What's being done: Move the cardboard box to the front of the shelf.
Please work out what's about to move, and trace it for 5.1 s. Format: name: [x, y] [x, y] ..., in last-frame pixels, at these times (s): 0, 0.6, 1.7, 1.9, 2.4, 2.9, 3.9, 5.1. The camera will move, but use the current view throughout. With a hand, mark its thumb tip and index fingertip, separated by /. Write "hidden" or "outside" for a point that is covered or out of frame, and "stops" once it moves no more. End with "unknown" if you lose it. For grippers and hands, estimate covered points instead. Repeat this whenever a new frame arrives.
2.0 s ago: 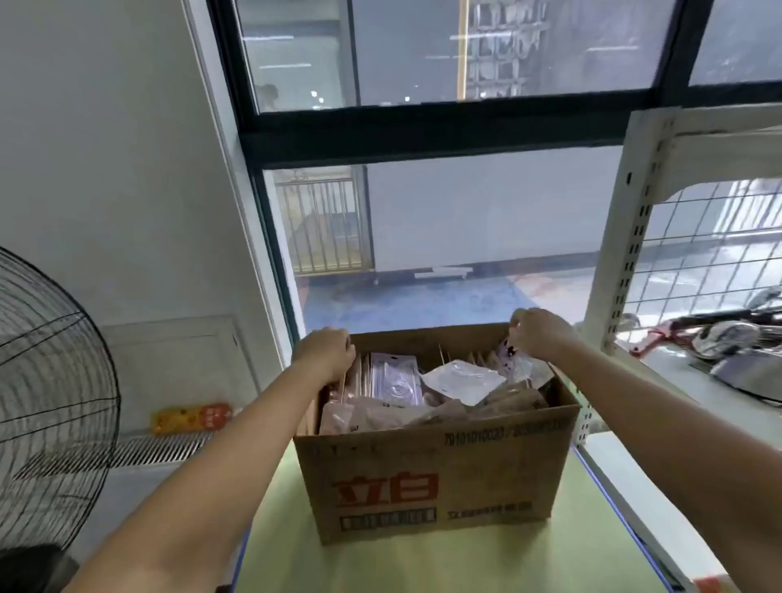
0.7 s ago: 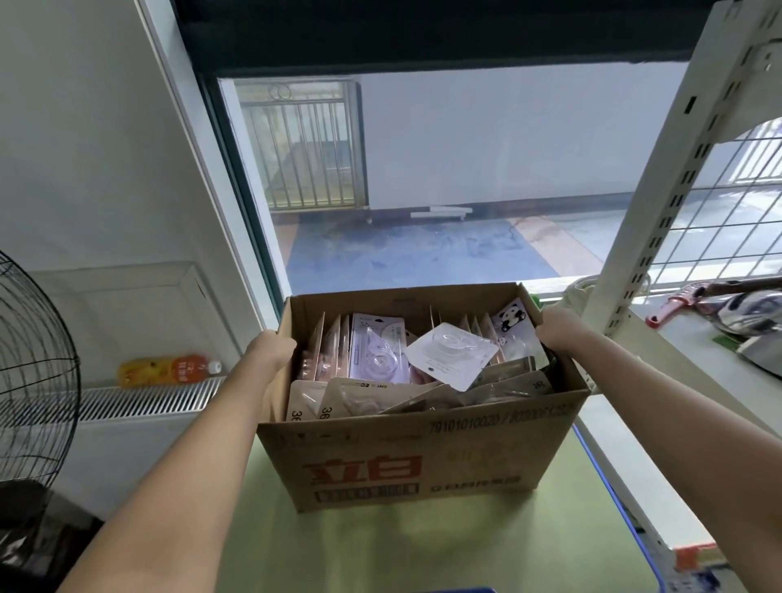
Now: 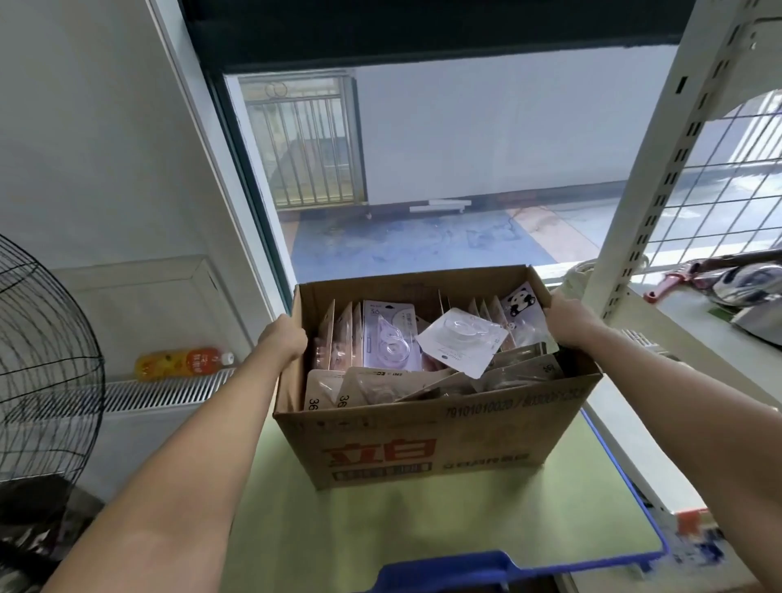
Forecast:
open cardboard box: [430, 381] [408, 404] outside outside hidden hidden hidden hidden
left hand: [294, 334]/[287, 329] [254, 345]/[231, 341] unknown
right hand: [559, 315]/[556, 309] [537, 312]/[539, 314] [226, 443]/[237, 425] outside/[98, 582] outside unknown

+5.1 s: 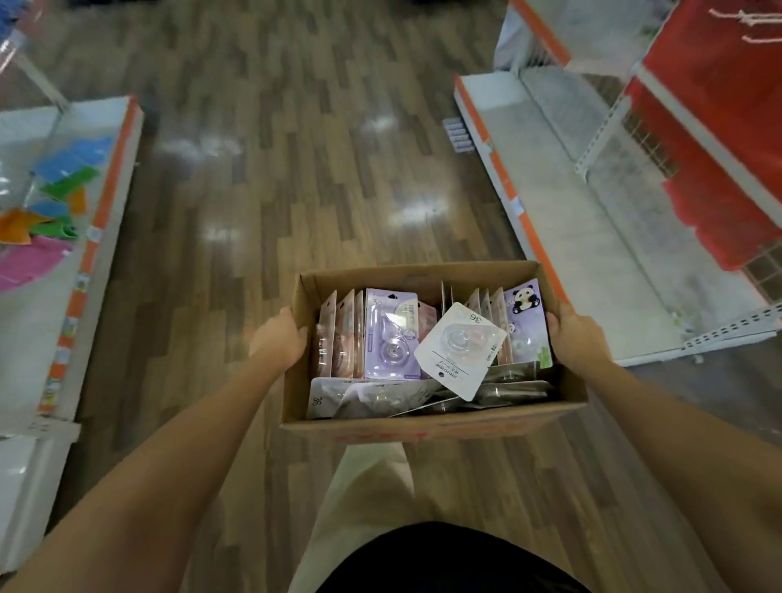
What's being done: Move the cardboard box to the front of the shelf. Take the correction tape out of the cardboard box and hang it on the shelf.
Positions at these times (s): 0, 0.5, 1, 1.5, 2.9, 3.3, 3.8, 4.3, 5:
open cardboard box: [430, 352] [436, 203] [480, 113] [537, 72] [585, 156] [578, 187] stops
pink correction tape pack: [325, 335] [325, 335] [325, 335] [325, 335] [325, 335] [325, 335] [325, 335] [325, 335] [587, 180]
purple panda correction tape pack: [527, 323] [527, 323] [527, 323] [527, 323] [527, 323] [527, 323] [527, 323] [527, 323] [657, 323]
left hand: [301, 325]/[287, 320] [341, 189]/[329, 189] [400, 101]/[390, 101] [482, 58]/[477, 58] [575, 138]/[574, 135] [581, 162]/[580, 161] [588, 161]/[586, 160] [587, 173]/[585, 170] [588, 178]/[586, 180]
right hand: [550, 310]/[556, 306] [541, 202]/[548, 206] [564, 132]/[569, 145] [610, 126]/[615, 137] [629, 216]/[629, 227] [631, 239]/[629, 247] [632, 239]/[636, 246] [629, 231]/[638, 238] [619, 225]/[625, 233]

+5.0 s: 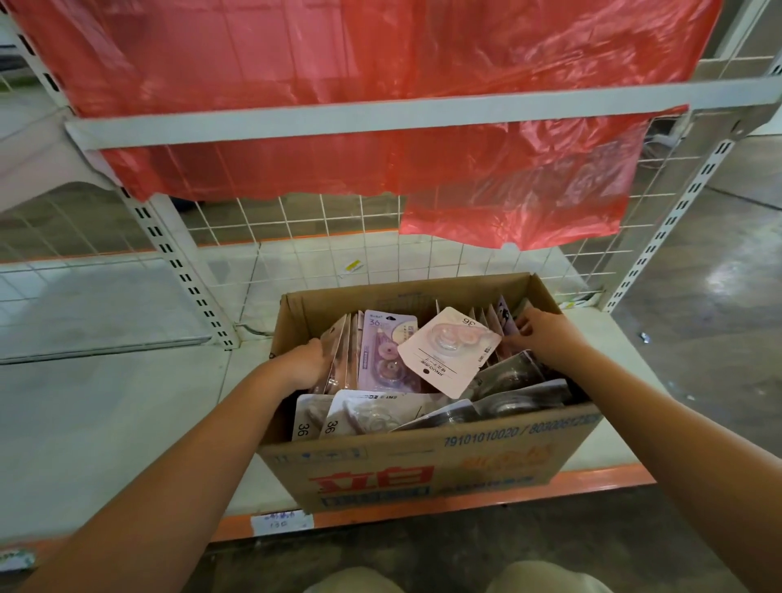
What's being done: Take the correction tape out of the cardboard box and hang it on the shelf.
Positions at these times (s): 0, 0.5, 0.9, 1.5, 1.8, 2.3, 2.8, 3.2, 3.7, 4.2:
pink correction tape pack: [330, 352] [359, 348] [365, 358] [334, 266] [287, 176] hidden hidden hidden hidden hidden
purple panda correction tape pack: [508, 323] [537, 296] [532, 317] [488, 263] [511, 186] hidden hidden hidden hidden hidden
left hand: [335, 350]/[323, 352] [355, 333]/[329, 306] [361, 360]/[353, 337] [343, 307]/[337, 299] [327, 299]/[328, 288] unknown
right hand: [501, 332]/[519, 327] [565, 284]/[560, 275] [528, 307]/[526, 311] [480, 307]/[474, 283] [483, 288]/[472, 253] unknown

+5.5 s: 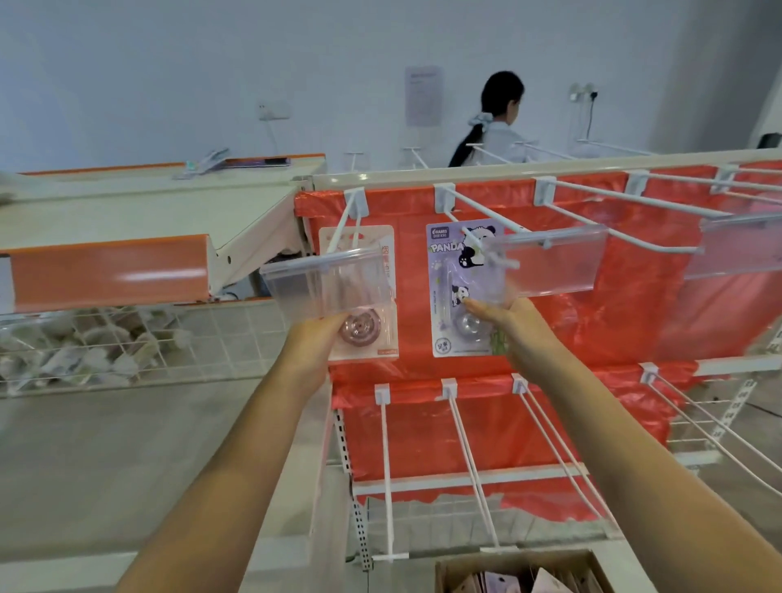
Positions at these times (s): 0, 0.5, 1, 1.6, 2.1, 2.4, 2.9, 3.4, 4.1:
pink correction tape pack: [359, 292] [361, 274] [363, 259] stops
purple panda correction tape pack: [467, 289] [456, 271] [447, 257] stops

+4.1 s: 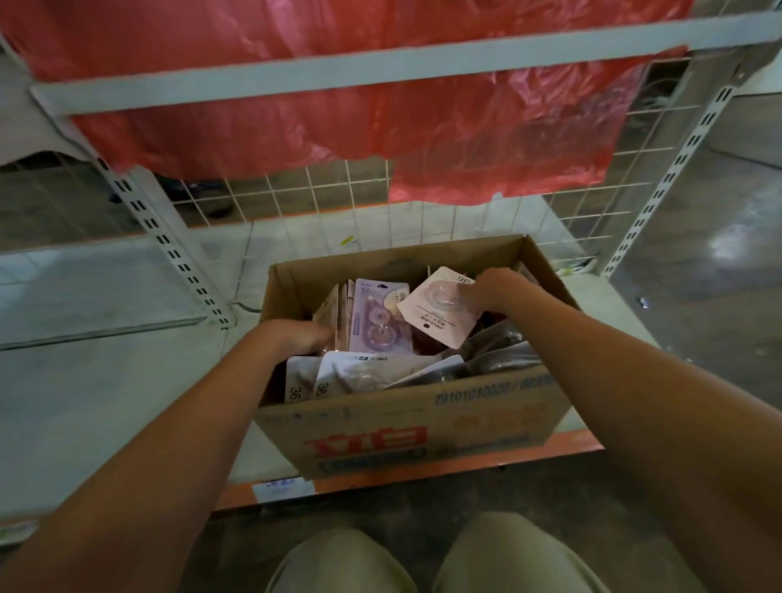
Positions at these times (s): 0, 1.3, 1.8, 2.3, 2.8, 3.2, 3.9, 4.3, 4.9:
pink correction tape pack: [328, 318] [333, 312] [326, 287] hidden hidden hidden hidden hidden hidden
white correction tape pack: [442, 306] [464, 240] [497, 218] hidden hidden hidden hidden hidden hidden
left hand: [336, 332]/[328, 356] [362, 295]/[328, 312] [332, 283]/[300, 253] unknown
right hand: [458, 297]/[473, 299] [449, 259]/[485, 222] [478, 222]/[516, 206] unknown

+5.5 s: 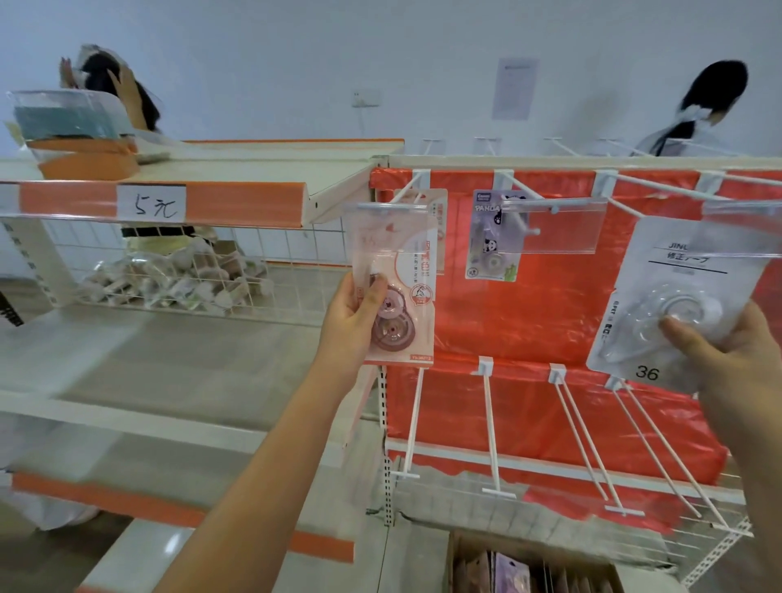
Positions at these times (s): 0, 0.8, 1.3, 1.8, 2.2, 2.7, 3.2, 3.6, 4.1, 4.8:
pink correction tape pack: [393, 287] [404, 252] [411, 245] [410, 233] [410, 233] [410, 233] [410, 233] hidden hidden hidden
white correction tape pack: [673, 304] [604, 260] [588, 250] [581, 241] [581, 241] [581, 241] [581, 241] hidden hidden hidden
left hand: [383, 275]/[387, 269] [405, 231]/[407, 244] [408, 229]/[408, 231] [407, 302]/[405, 311] [486, 346]/[475, 352] [567, 465]/[544, 438] outside outside outside [509, 578]/[491, 565]
right hand: [685, 322]/[690, 283] [604, 255]/[606, 252] [578, 242]/[585, 237] [594, 304]/[608, 318] [578, 363]/[576, 364] [640, 492]/[640, 458] outside outside outside outside

